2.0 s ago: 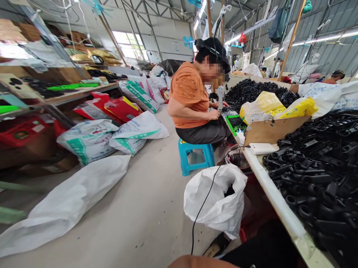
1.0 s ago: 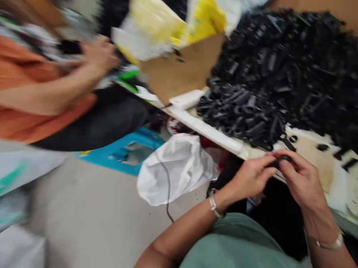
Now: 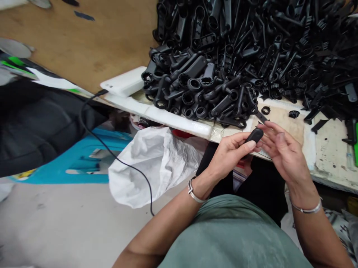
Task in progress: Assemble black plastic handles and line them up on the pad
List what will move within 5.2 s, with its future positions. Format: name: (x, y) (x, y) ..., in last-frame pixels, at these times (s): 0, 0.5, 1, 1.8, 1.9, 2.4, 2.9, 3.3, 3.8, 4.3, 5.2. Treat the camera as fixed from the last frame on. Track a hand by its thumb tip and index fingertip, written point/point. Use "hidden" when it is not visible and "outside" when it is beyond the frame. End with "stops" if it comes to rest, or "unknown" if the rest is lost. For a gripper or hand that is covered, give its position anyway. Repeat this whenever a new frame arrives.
black plastic handle body with ring end: (252, 138) (268, 155) (273, 144) (270, 143) (270, 142) (266, 141) (264, 138) (264, 138) (262, 134) (268, 137) (268, 140)
black plastic handle cover with peg: (255, 136) (270, 154) (275, 143) (272, 142) (272, 141) (268, 140) (265, 138) (265, 138) (264, 132) (264, 139) (267, 140)
left hand: (259, 144)/(262, 142) (263, 158)/(262, 144) (266, 149)/(274, 143) (264, 148)/(267, 149) (263, 148)/(268, 148) (257, 146)/(268, 143) (253, 143)/(259, 148) (254, 144)/(262, 147) (262, 140)/(265, 139) (276, 144)/(267, 153) (268, 147)/(270, 145)
right hand: (271, 135)/(262, 130) (264, 156)/(262, 151) (267, 145)/(270, 141) (265, 144)/(267, 142) (264, 143)/(266, 141) (264, 140)/(262, 139) (260, 139)/(260, 138) (259, 138)/(258, 138) (263, 130)/(260, 128) (280, 123)/(267, 134) (268, 138)/(269, 134)

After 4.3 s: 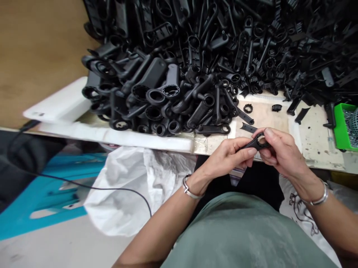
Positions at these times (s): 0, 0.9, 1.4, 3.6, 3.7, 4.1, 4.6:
black plastic handle body with ring end: (255, 144) (255, 142) (256, 148) (246, 150) (245, 149) (242, 146) (237, 141)
black plastic handle cover with peg: (250, 146) (254, 143) (254, 153) hidden hidden hidden (235, 146)
small clear-handled screwdriver: (329, 138) hidden hidden hidden hidden hidden (302, 139)
left hand: (263, 152)/(256, 159) (256, 149)/(258, 146) (262, 140)/(254, 159) (251, 138)/(255, 141) (252, 142)/(256, 139) (254, 151)/(258, 158) (234, 120)/(241, 148)
right hand: (264, 127)/(253, 138) (254, 141)/(255, 137) (332, 149)/(330, 147) unknown

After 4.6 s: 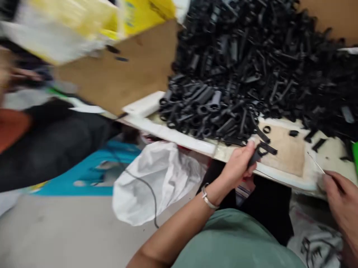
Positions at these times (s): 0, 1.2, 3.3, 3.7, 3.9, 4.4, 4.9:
black plastic handle body with ring end: (257, 154) (256, 149) (278, 180) (275, 176) (273, 174) (280, 176) (248, 161)
black plastic handle cover with peg: (254, 158) (284, 170) hidden hidden hidden hidden hidden
small clear-handled screwdriver: (320, 168) (335, 179) stops
left hand: (257, 136)/(259, 162) (258, 150)/(259, 154) (283, 177)/(279, 174) (274, 167)/(275, 167) (277, 172)/(275, 169) (287, 182)/(283, 174) (257, 163)/(248, 150)
right hand: (330, 182)/(327, 176) (282, 160)/(284, 154) unknown

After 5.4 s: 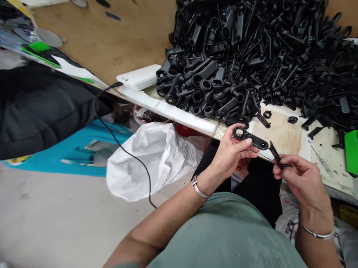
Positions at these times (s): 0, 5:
black plastic handle body with ring end: (251, 138) (258, 154)
black plastic handle cover with peg: (277, 156) (259, 152)
left hand: (256, 140)/(244, 128) (260, 163)/(266, 159)

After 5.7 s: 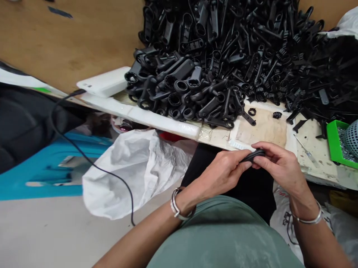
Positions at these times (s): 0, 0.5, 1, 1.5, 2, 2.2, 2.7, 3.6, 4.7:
black plastic handle body with ring end: (253, 156) (250, 153) (249, 152) (253, 155) (255, 156) (257, 160) (259, 143) (252, 139) (250, 140)
black plastic handle cover with peg: (255, 154) (252, 152) (251, 151) (255, 154) (257, 155) (259, 159) (262, 139) stops
left hand: (250, 162)/(257, 165) (248, 161)/(252, 165) (249, 158)/(254, 155) (251, 162)/(256, 167) (253, 161)/(258, 165) (252, 163)/(256, 168) (262, 142)/(267, 147) (254, 141)/(261, 133) (251, 141)/(258, 134)
right hand: (253, 157)/(251, 148) (249, 153)/(249, 152) (253, 149)/(251, 148) (257, 156)/(257, 152) (258, 156)/(258, 151) (258, 160)/(258, 153) (265, 138)/(266, 126) (265, 135)/(269, 126) (263, 135)/(268, 127)

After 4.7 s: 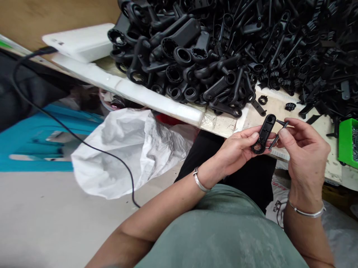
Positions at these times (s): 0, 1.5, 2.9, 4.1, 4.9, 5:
black plastic handle body with ring end: (263, 134) (267, 135) (220, 69) stops
black plastic handle cover with peg: (278, 135) (270, 130) (236, 52) stops
black plastic handle body with ring end: hidden hidden hidden (297, 138) (270, 145) (267, 141)
black plastic handle cover with peg: (313, 119) (313, 119) (313, 119) (313, 119) (321, 122) (309, 131)
left hand: (262, 134)/(271, 128) (266, 134)/(272, 126) (246, 115)/(257, 105) (272, 118)/(290, 100) (282, 143)/(271, 139) (277, 141)/(269, 138)
right hand: (277, 129)/(284, 120) (273, 122)/(270, 112) (293, 122)/(286, 119) (314, 152)/(302, 148) (315, 130)/(316, 116) (313, 136)/(305, 125)

